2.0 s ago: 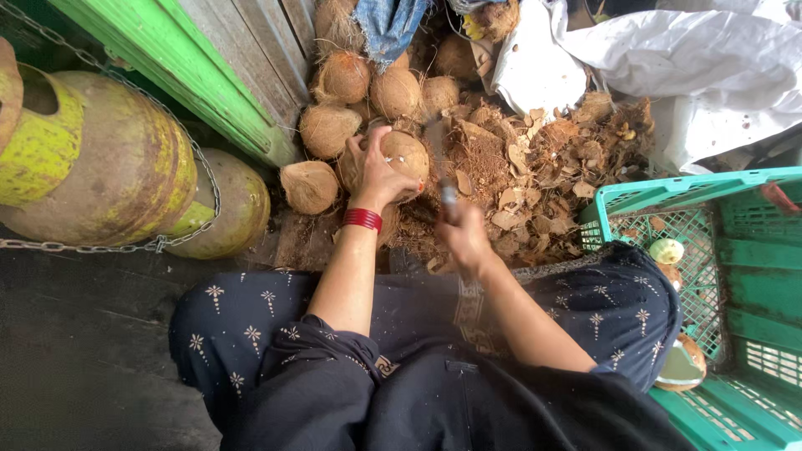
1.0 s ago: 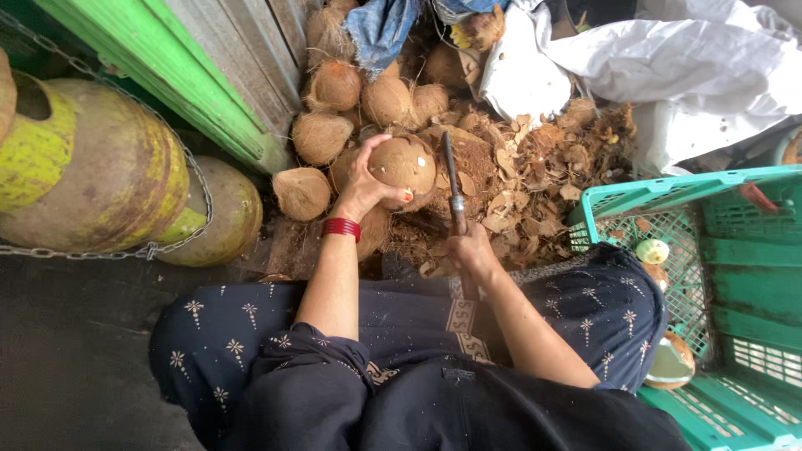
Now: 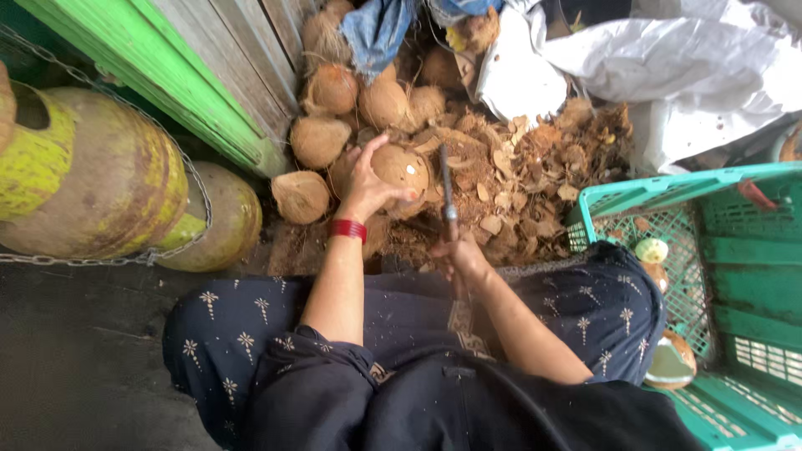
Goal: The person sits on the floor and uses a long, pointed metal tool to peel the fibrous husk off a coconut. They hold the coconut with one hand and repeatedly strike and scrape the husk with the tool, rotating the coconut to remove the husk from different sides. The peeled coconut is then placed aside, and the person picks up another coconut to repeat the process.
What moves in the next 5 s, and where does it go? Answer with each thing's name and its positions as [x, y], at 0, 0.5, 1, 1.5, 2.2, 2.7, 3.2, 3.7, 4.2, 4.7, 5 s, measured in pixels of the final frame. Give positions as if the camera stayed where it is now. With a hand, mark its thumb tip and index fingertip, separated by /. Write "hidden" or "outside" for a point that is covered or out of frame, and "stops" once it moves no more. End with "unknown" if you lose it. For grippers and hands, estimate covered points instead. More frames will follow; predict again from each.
machete with wooden handle: [450, 210] [448, 211] [442, 203] [446, 212] [462, 201] [449, 190] [440, 205] [435, 196] [439, 213] [452, 204] [467, 172]
left hand: [413, 198]/[390, 141] [421, 194]/[402, 141] [418, 203]/[392, 150] [412, 187]/[377, 136] [409, 183]/[375, 134] [416, 188]/[371, 143] [423, 197]/[384, 143] [424, 214]/[384, 158] [409, 174]/[368, 133] [405, 177]/[367, 138] [408, 184]/[367, 140]
right hand: [428, 249]/[439, 242] [436, 254]/[438, 244] [426, 245]/[439, 237] [433, 251]/[437, 244] [448, 233]/[452, 231] [443, 237]/[444, 228] [428, 244]/[434, 235] [419, 234]/[419, 212] [422, 252]/[427, 245] [433, 240]/[434, 234] [452, 222]/[462, 219]

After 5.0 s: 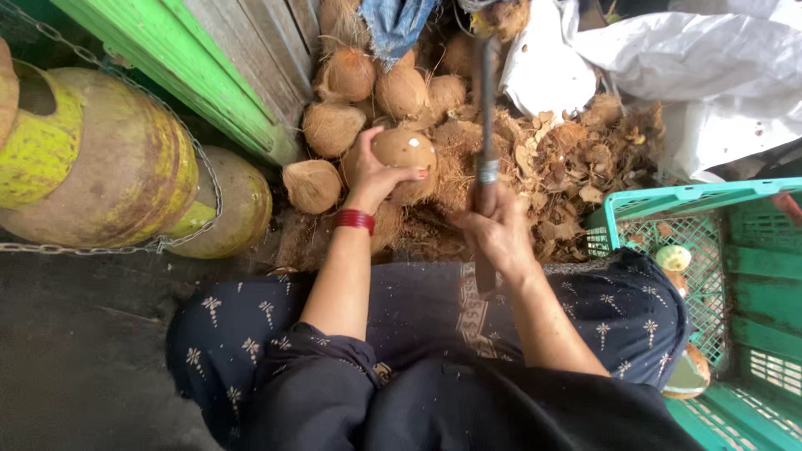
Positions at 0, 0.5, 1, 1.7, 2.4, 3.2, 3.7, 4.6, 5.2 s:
round brown coconut: [403, 163] [399, 165] [413, 163] [409, 162] [405, 162] [416, 165] [423, 165] [421, 169] [414, 173]
machete with wooden handle: [486, 169] [479, 194] [470, 186] [466, 187] [479, 184] [475, 185] [466, 206] stops
left hand: [423, 176]/[382, 129] [413, 187]/[380, 133] [429, 188]/[405, 126] [429, 184]/[401, 118] [424, 175]/[394, 124] [440, 194]/[405, 128] [450, 192]/[414, 129] [445, 200]/[421, 141] [437, 197]/[408, 140]
right hand: [468, 219]/[478, 218] [459, 233]/[461, 223] [455, 225]/[466, 223] [453, 228]/[462, 223] [448, 219]/[458, 220] [459, 229]/[466, 213] [449, 246]/[457, 237] [447, 245]/[456, 233] [445, 245]/[451, 238]

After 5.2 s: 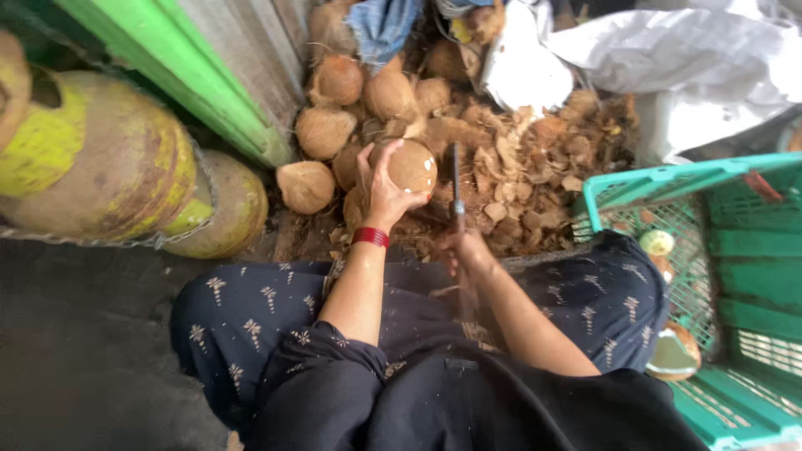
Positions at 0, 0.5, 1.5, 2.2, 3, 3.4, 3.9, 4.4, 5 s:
round brown coconut: [405, 172] [389, 161] [398, 164] [409, 164] [412, 168] [398, 169] stops
machete with wooden handle: [459, 207] [446, 198] [454, 181] [457, 173] [467, 189] [458, 202] [461, 203] [468, 180] [459, 193]
left hand: [428, 195]/[397, 140] [409, 176]/[351, 149] [418, 185]/[378, 131] [426, 191]/[392, 134] [433, 188]/[397, 132] [421, 181]/[368, 136] [417, 193]/[399, 133] [424, 183]/[388, 132] [423, 186]/[386, 134]
right hand: [437, 241]/[443, 234] [435, 241]/[441, 233] [444, 225]/[452, 221] [447, 228]/[456, 218] [443, 228]/[453, 221] [442, 237]/[447, 234] [451, 230]/[449, 230] [449, 218]/[455, 218] [443, 222]/[447, 222]

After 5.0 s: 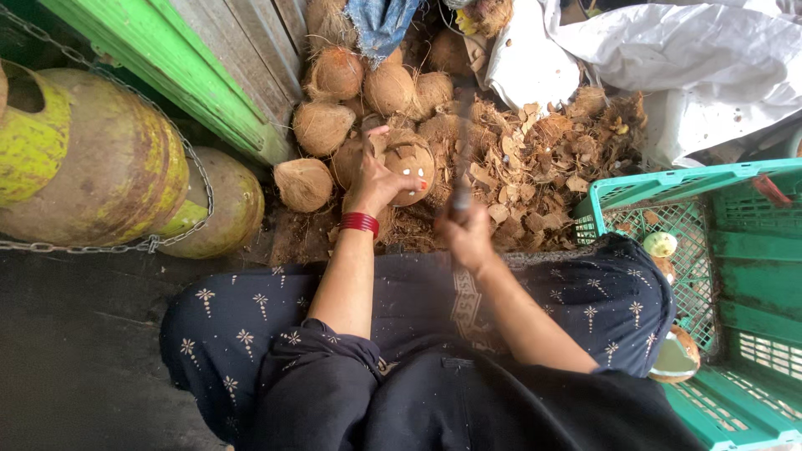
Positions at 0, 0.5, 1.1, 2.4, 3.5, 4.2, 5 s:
round brown coconut: [403, 168] [402, 170] [397, 173] [397, 169] [406, 168] [404, 169] [386, 171]
machete with wooden handle: [460, 193] [478, 180] [438, 197] [455, 209] [480, 176] [471, 185] [447, 201]
left hand: [423, 184]/[385, 130] [426, 181]/[379, 134] [426, 187]/[371, 147] [421, 186]/[364, 145] [432, 188]/[388, 143] [429, 190]/[385, 143] [376, 175]/[355, 140]
right hand: [443, 222]/[448, 223] [447, 222]/[453, 220] [425, 232]/[430, 223] [442, 237]/[445, 234] [448, 220]/[460, 219] [444, 222]/[449, 216] [440, 242]/[442, 230]

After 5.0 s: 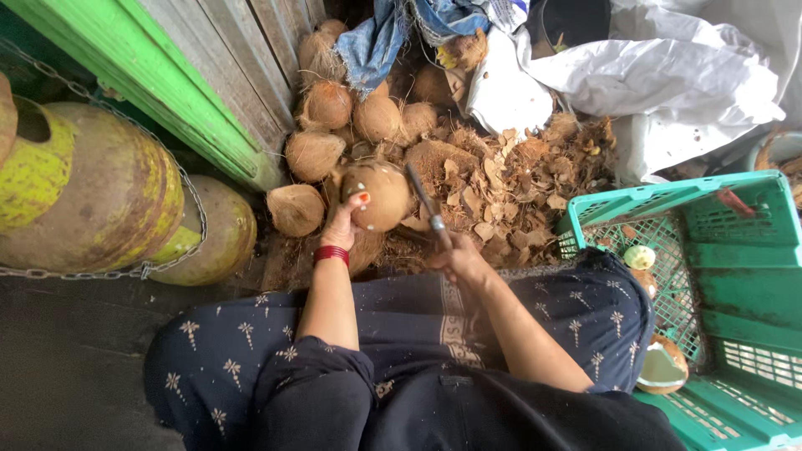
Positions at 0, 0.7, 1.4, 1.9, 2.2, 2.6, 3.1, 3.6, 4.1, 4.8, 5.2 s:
round brown coconut: [376, 195] [397, 193] [392, 196] [390, 196] [384, 191] [397, 188] [413, 194] [395, 195] [393, 191] [397, 193] [379, 184]
machete with wooden handle: [436, 222] [438, 215] [449, 224] [436, 228] [438, 223] [446, 212] [458, 221] [479, 190] [450, 218] [449, 225] [445, 223]
left hand: [367, 199]/[346, 167] [424, 208]/[380, 152] [411, 210]/[375, 161] [411, 209]/[370, 160] [403, 205]/[364, 164] [417, 213]/[389, 155] [428, 230]/[422, 171] [415, 226]/[402, 173] [412, 210]/[379, 164] [415, 206]/[389, 159] [404, 207]/[359, 156]
right hand: [431, 262]/[432, 251] [435, 248]/[435, 243] [434, 258]/[439, 251] [429, 260]/[427, 252] [430, 263]/[439, 256] [435, 253]/[440, 247] [441, 262]/[449, 253] [452, 235]/[463, 232] [439, 259]/[443, 252] [430, 259]/[431, 253] [432, 259]/[436, 255]

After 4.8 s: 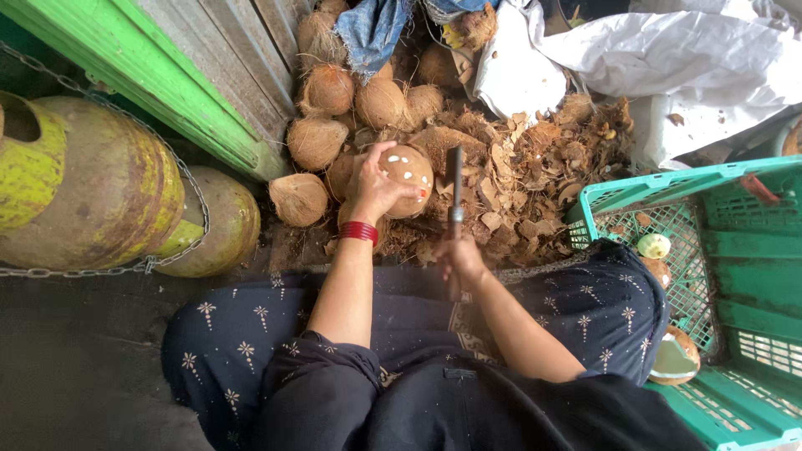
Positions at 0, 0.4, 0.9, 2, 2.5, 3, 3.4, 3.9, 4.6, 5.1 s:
round brown coconut: [401, 180] [382, 172] [387, 162] [394, 166] [387, 169] [400, 159] [396, 169] [398, 179] [393, 178] [379, 185]
machete with wooden handle: [455, 213] [451, 211] [440, 197] [446, 186] [445, 201] [458, 201] [447, 207] [451, 191] [438, 211] [434, 206]
left hand: [420, 194]/[393, 146] [408, 195]/[362, 142] [398, 189]/[376, 126] [404, 200]/[396, 133] [402, 196]/[382, 134] [413, 185]/[398, 119] [410, 187]/[362, 146] [419, 192]/[381, 148] [421, 186]/[380, 142] [394, 192]/[358, 154]
right hand: [436, 248]/[436, 242] [438, 248]/[441, 244] [428, 227]/[429, 224] [437, 228]/[445, 217] [435, 239]/[440, 235] [439, 231]/[440, 231] [438, 245]/[441, 235] [435, 239]/[446, 236] [428, 242]/[438, 239] [427, 247]/[439, 240]

